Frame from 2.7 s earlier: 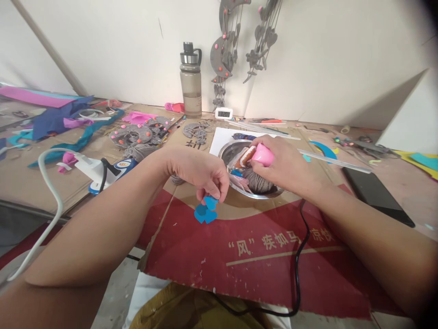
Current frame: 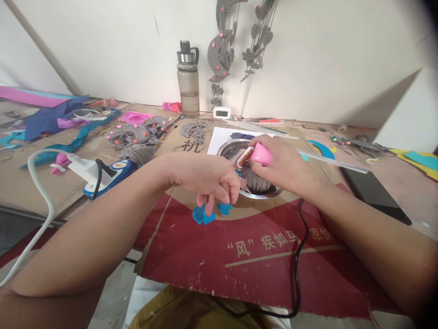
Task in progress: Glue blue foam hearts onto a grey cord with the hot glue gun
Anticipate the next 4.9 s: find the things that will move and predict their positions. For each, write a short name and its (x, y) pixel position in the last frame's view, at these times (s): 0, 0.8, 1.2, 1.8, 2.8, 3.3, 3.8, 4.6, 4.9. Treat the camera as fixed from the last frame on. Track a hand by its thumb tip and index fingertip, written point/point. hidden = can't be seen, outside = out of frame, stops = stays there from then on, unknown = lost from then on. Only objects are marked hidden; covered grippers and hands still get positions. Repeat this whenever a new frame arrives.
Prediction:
pink foam piece: (261, 154) (261, 155) (261, 155) (261, 155) (263, 154) (265, 153) (263, 151) (264, 149) (266, 146)
clear plastic bag: hidden hidden hidden hidden hidden hidden (237, 178) (242, 150) (239, 144)
left hand: (230, 204)/(236, 210) (228, 207)/(228, 213) (224, 209)/(229, 214) (240, 255)/(248, 257) (244, 153)/(239, 152) (233, 155)/(234, 157) (235, 176)/(229, 173) (239, 153)/(233, 163) (239, 146)/(230, 156)
right hand: (256, 161)/(248, 151) (256, 162)/(249, 151) (256, 162)/(249, 151) (254, 162)/(250, 153) (254, 161)/(253, 151) (258, 159)/(258, 149) (257, 155)/(256, 145) (255, 152)/(257, 142) (257, 147)/(258, 143)

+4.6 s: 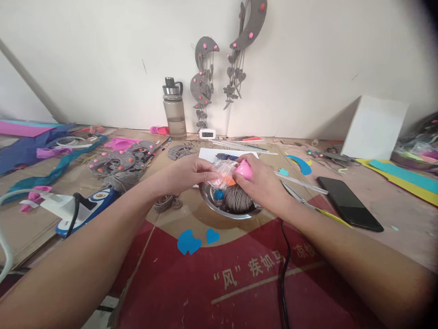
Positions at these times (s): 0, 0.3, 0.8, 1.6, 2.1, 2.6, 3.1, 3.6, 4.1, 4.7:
pink foam piece: (244, 170) (245, 168) (247, 167) (244, 170) (243, 168) (248, 165) (250, 165) (251, 163) (248, 166) (243, 169)
clear plastic bag: (222, 174) (220, 168) (215, 160) (222, 167) (226, 167) (228, 165) (229, 168) (230, 168) (227, 174) (231, 168)
left hand: (219, 177)/(216, 186) (219, 171)/(212, 180) (217, 159)/(212, 169) (219, 163)/(214, 173) (223, 170)/(216, 174) (233, 175)/(226, 170) (218, 160)/(215, 172) (226, 168)/(219, 171) (221, 184)/(218, 188) (224, 171)/(226, 166)
right hand: (236, 174)/(237, 164) (237, 170)/(238, 165) (236, 168)/(238, 166) (243, 157)/(241, 162) (230, 172)/(236, 160) (237, 169)/(241, 165) (237, 169)/(244, 165) (238, 168)/(244, 164) (237, 171)/(242, 167) (229, 178)/(237, 167)

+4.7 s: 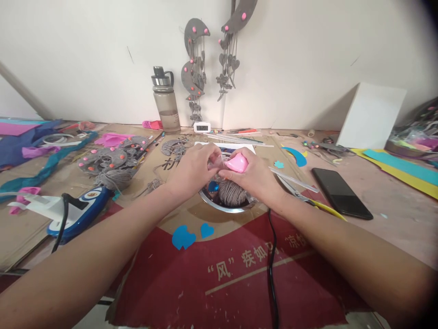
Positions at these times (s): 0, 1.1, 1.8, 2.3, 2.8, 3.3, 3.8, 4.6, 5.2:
large blue foam heart: hidden hidden hidden hidden hidden hidden (213, 183) (212, 176) (210, 196)
blue foam heart: hidden hidden hidden hidden hidden hidden hidden (220, 175) (218, 190)
left hand: (218, 165)/(219, 160) (212, 186)/(213, 186) (214, 169)/(217, 169) (211, 163)/(214, 165) (212, 166)/(219, 165) (210, 180)/(214, 185) (211, 181)/(212, 183) (209, 170)/(209, 178) (215, 190)/(205, 199)
right hand: (222, 172)/(231, 161) (227, 168)/(233, 160) (229, 166)/(235, 160) (228, 165)/(234, 160) (228, 166)/(234, 160) stops

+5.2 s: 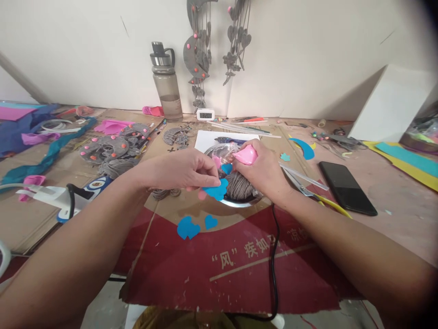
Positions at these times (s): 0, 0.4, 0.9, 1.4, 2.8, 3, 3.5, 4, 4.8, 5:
large blue foam heart: (215, 191) (213, 202) (204, 225) (203, 229) (200, 265) stops
blue foam heart: (222, 185) (220, 197) (207, 224) (208, 227) (210, 223) stops
pink foam piece: (246, 154) (245, 155) (245, 156) (245, 156) (245, 155) (245, 155) (245, 156) (245, 156) (242, 157) (236, 158)
clear plastic bag: (224, 154) (224, 153) (225, 154) (225, 154) (228, 152) (228, 153) (228, 152) (228, 153) (221, 161) (218, 163)
left hand: (220, 186)/(210, 194) (218, 198)/(210, 204) (211, 220)/(201, 223) (213, 222)/(205, 230) (218, 169)/(222, 170) (218, 173)/(220, 171) (218, 167)/(222, 168) (223, 167)/(224, 172) (212, 162)/(209, 164) (208, 165)/(207, 166)
right hand: (237, 160)/(241, 153) (236, 160)/(241, 154) (235, 160)/(241, 153) (235, 161)/(241, 153) (234, 160)/(241, 154) (234, 160)/(240, 154) (234, 162)/(241, 154) (233, 162)/(240, 154) (229, 162)/(237, 153) (225, 165)/(232, 151)

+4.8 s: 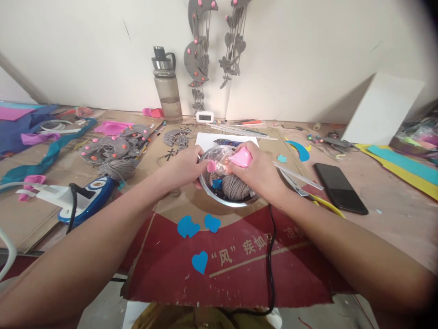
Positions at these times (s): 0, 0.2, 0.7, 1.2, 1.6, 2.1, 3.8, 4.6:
pink foam piece: (240, 158) (235, 159) (244, 149) (245, 148) (248, 147) (246, 148) (233, 158) (231, 157)
clear plastic bag: (220, 162) (218, 164) (250, 177) (255, 178) (257, 178) (256, 178) (247, 169) (257, 171)
left hand: (212, 162)/(209, 164) (208, 165)/(207, 166) (216, 171)/(216, 159) (214, 168)/(214, 165) (211, 159)/(207, 156) (212, 159)/(207, 158) (216, 174)/(232, 158) (221, 178)/(217, 152)
right hand: (229, 163)/(235, 154) (224, 165)/(231, 152) (233, 150)/(236, 148) (238, 137)/(238, 144) (238, 146)/(241, 143) (240, 142)/(240, 140) (248, 163)/(243, 170) (258, 151)/(248, 137)

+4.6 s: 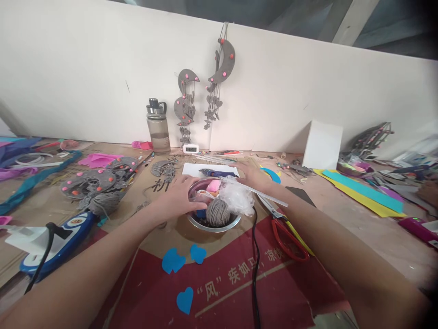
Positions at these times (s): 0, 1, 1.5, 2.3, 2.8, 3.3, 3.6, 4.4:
pink foam piece: (214, 186) (214, 186) (214, 186) (218, 189) (218, 189) (218, 190) (222, 192) (227, 198)
clear plastic bag: (237, 196) (237, 196) (237, 196) (245, 200) (245, 201) (246, 202) (251, 208) (255, 217)
steel bowl of craft supplies: (214, 206) (215, 206) (217, 207) (220, 210) (221, 210) (221, 211) (223, 216) (227, 222)
blue hot glue gun: (216, 173) (216, 166) (216, 164) (218, 161) (220, 162) (218, 163) (215, 167) (214, 166)

